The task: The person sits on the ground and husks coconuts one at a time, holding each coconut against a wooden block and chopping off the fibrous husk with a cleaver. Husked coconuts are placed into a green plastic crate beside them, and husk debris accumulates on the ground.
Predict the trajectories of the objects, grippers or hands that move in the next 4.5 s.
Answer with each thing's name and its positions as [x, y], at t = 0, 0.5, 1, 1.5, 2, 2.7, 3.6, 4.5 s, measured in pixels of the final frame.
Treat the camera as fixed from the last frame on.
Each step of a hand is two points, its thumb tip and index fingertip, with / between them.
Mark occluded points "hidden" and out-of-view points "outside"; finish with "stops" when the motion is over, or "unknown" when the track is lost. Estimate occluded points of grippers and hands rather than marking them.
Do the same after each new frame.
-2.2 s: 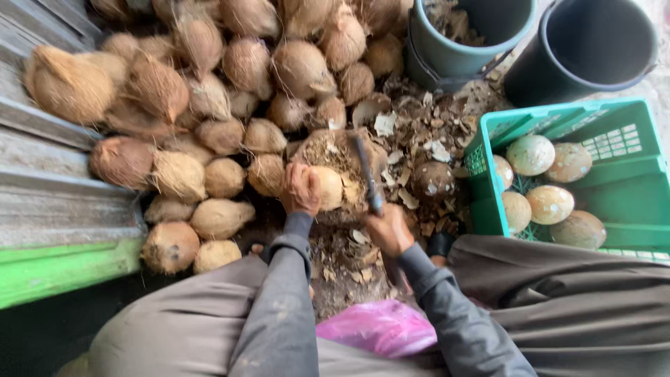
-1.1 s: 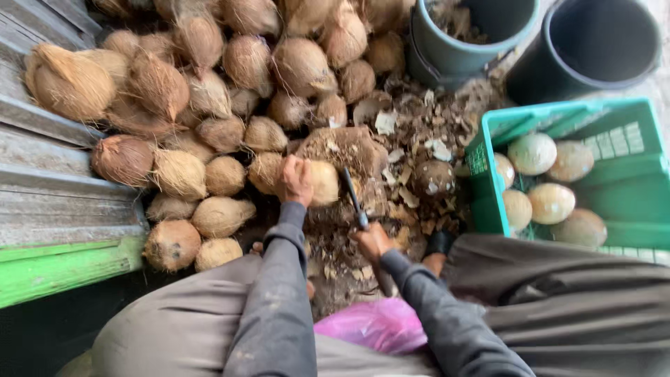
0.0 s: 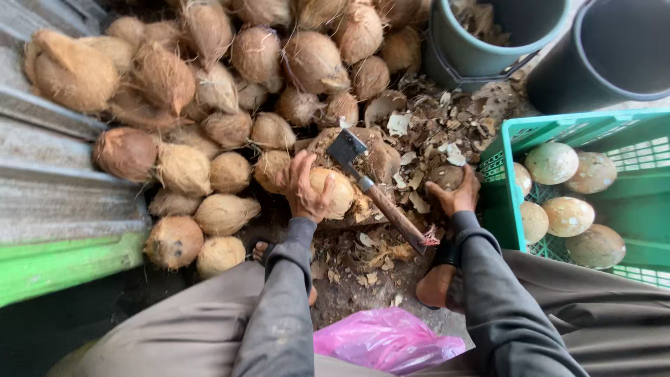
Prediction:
wooden-handled cleaver: [366, 184] [366, 184] [366, 184] [366, 184] [366, 184] [366, 184] [366, 184] [373, 154]
dark brown coconut with white patches: [448, 181] [395, 122] [173, 223] hidden hidden hidden hidden hidden
white coconut fragment: [453, 154] [453, 154] [453, 154] [453, 154] [457, 148] [436, 148] hidden hidden
left hand: [331, 176]/[313, 155] [395, 163]/[392, 66] [201, 237]/[145, 206] [205, 317]/[175, 316] [178, 307]/[157, 305] [211, 271]/[200, 264] [253, 220]/[252, 190] [141, 227]/[108, 200]
right hand: [425, 180]/[469, 157] [415, 105]/[408, 80] [431, 130]/[441, 117] [448, 165]/[472, 142] [452, 153]/[454, 150] [426, 147]/[433, 129] [359, 150]/[370, 131] [375, 179]/[378, 169]

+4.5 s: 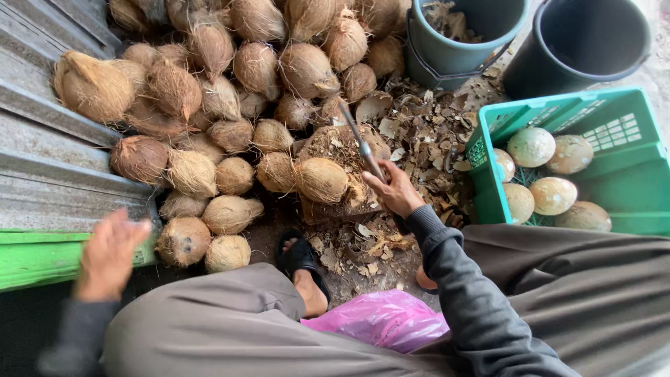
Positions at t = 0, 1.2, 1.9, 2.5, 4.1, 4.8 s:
wooden-handled cleaver: [366, 153] [370, 212] [371, 204] [374, 201] [401, 197] [401, 197]
tuft of husk fibre: hidden hidden hidden hidden [355, 182] [458, 24]
left hand: [152, 230]/[121, 207] [317, 164]/[303, 158] [304, 162]/[268, 174] [312, 164]/[294, 162] [308, 168]/[303, 179] [315, 167]/[304, 173]
right hand: [370, 177]/[373, 168] [361, 224]/[367, 227] [366, 219]/[376, 225] [364, 211]/[371, 216] [354, 189]/[349, 182] [451, 47]/[457, 29]

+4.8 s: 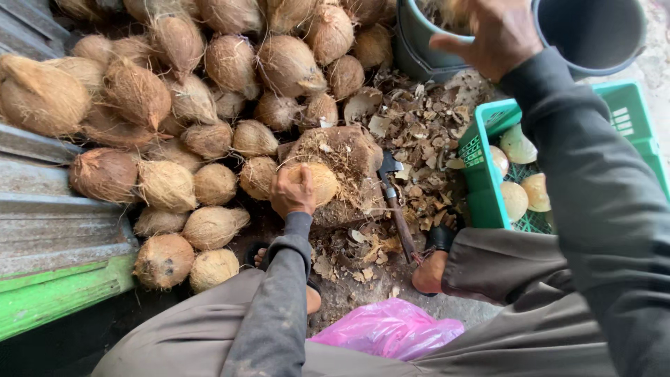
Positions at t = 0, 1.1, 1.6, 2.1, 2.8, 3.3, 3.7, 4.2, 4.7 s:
wooden-handled cleaver: [390, 194] [410, 145] [395, 178] [399, 189] [395, 190] [398, 191] [390, 196] [377, 190] [376, 196]
light tan fibrous coconut: [312, 185] [321, 175] [325, 174] [329, 181] [332, 180] [332, 184] stops
left hand: [301, 166]/[289, 172] [310, 159]/[301, 168] [311, 157]/[303, 166] [312, 166]/[311, 168] [317, 164]/[317, 168] [319, 167]/[318, 169] [319, 167]/[317, 170] [314, 162]/[315, 171] [318, 165]/[316, 169]
right hand: [444, 40]/[451, 20] [398, 177]/[408, 163] [389, 206]/[391, 200] [382, 213]/[384, 212] [383, 217]/[383, 220] [380, 213]/[385, 218] [376, 214]/[376, 217] [371, 209]/[378, 214] [366, 215]/[372, 224]

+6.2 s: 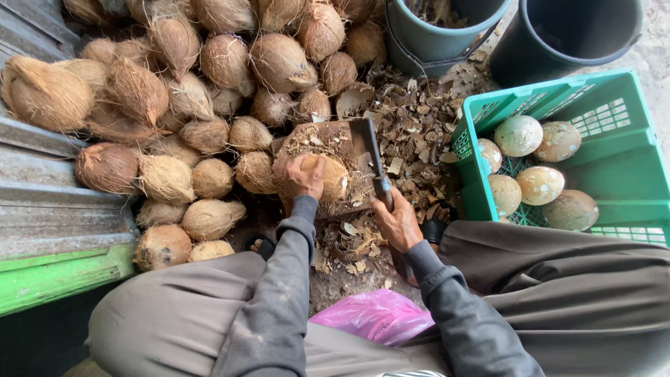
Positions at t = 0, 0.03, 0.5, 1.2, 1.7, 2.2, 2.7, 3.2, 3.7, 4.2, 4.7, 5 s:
wooden-handled cleaver: [382, 184] [383, 184] [400, 184] [386, 187] [381, 193] [370, 198] [371, 195] [370, 200] [368, 198] [374, 196] [370, 199] [374, 194]
left hand: [317, 155]/[308, 158] [316, 154]/[309, 158] [300, 153]/[309, 163] [305, 154]/[310, 158] [308, 149]/[313, 158] [307, 151]/[312, 157] [312, 150]/[313, 159] [308, 151]/[305, 160] [307, 152]/[311, 159] [307, 154]/[311, 157] [310, 153]/[312, 158] [322, 148]/[304, 151]
right hand: [373, 202]/[377, 205] [374, 200]/[378, 204] [379, 200]/[380, 209] [373, 204]/[376, 212] [364, 204]/[367, 213] [363, 208]/[371, 220] [362, 205]/[370, 214] [363, 213]/[367, 215] [360, 210]/[365, 220] [360, 206]/[365, 214] [363, 209]/[361, 207] [368, 210]/[376, 213]

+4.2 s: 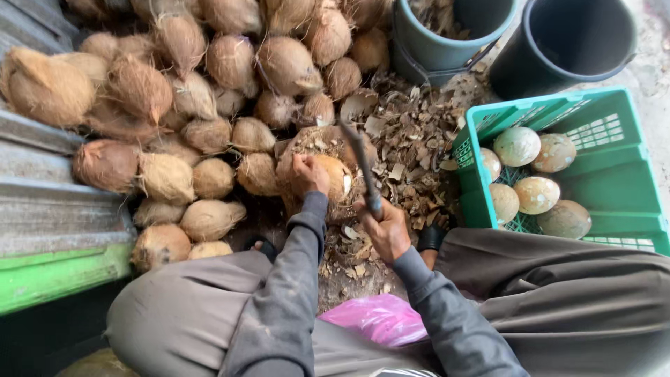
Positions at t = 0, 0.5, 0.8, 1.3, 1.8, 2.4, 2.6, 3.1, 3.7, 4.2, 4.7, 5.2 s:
wooden-handled cleaver: [374, 201] [369, 204] [373, 198] [388, 193] [376, 201] [368, 205] [370, 199] [356, 202] [357, 199] [359, 208] [362, 206] [374, 184]
light tan fibrous coconut: [325, 179] [325, 180] [322, 181] [325, 176] [327, 177] [326, 178] [327, 178] [319, 181] [314, 183] stops
left hand: [308, 157]/[311, 160] [311, 156]/[312, 161] [323, 151]/[304, 154] [309, 148]/[313, 157] [310, 150]/[318, 157] [311, 153]/[316, 157] [313, 153]/[317, 159] [309, 153]/[305, 165] [301, 157]/[300, 169] [299, 158]/[298, 165] [289, 158]/[292, 167] [314, 164]/[299, 160]
right hand: [360, 211]/[364, 219] [362, 214]/[360, 211] [367, 215]/[375, 217] [373, 202]/[375, 202] [363, 206]/[370, 211] [358, 207]/[370, 212] [359, 209]/[364, 212] [345, 213]/[354, 220] [345, 209]/[350, 217] [350, 214]/[359, 226] [351, 215]/[360, 223] [365, 197]/[371, 199]

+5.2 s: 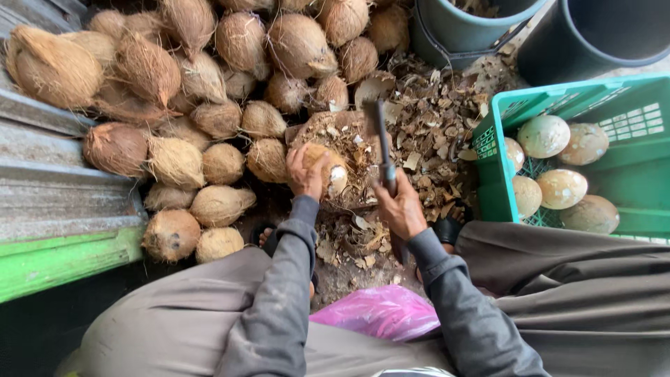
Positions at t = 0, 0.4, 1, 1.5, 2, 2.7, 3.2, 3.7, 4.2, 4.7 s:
wooden-handled cleaver: [387, 172] [377, 187] [384, 185] [372, 192] [377, 188] [383, 181] [376, 193] [374, 193] stops
left hand: [325, 150]/[310, 145] [308, 143]/[314, 151] [313, 142]/[315, 151] [314, 143]/[314, 149] [315, 142]/[318, 148] [317, 143]/[313, 149] [319, 144]/[312, 146] [322, 144]/[316, 145] [317, 143]/[311, 146] [324, 147]/[314, 150]
right hand: [377, 186]/[383, 187] [367, 198]/[370, 205] [364, 190]/[365, 199] [363, 201]/[367, 206] [362, 195]/[373, 209] [369, 194]/[373, 200] [366, 200]/[366, 204] [365, 201]/[373, 212] [363, 203]/[370, 213] [365, 205]/[366, 214]

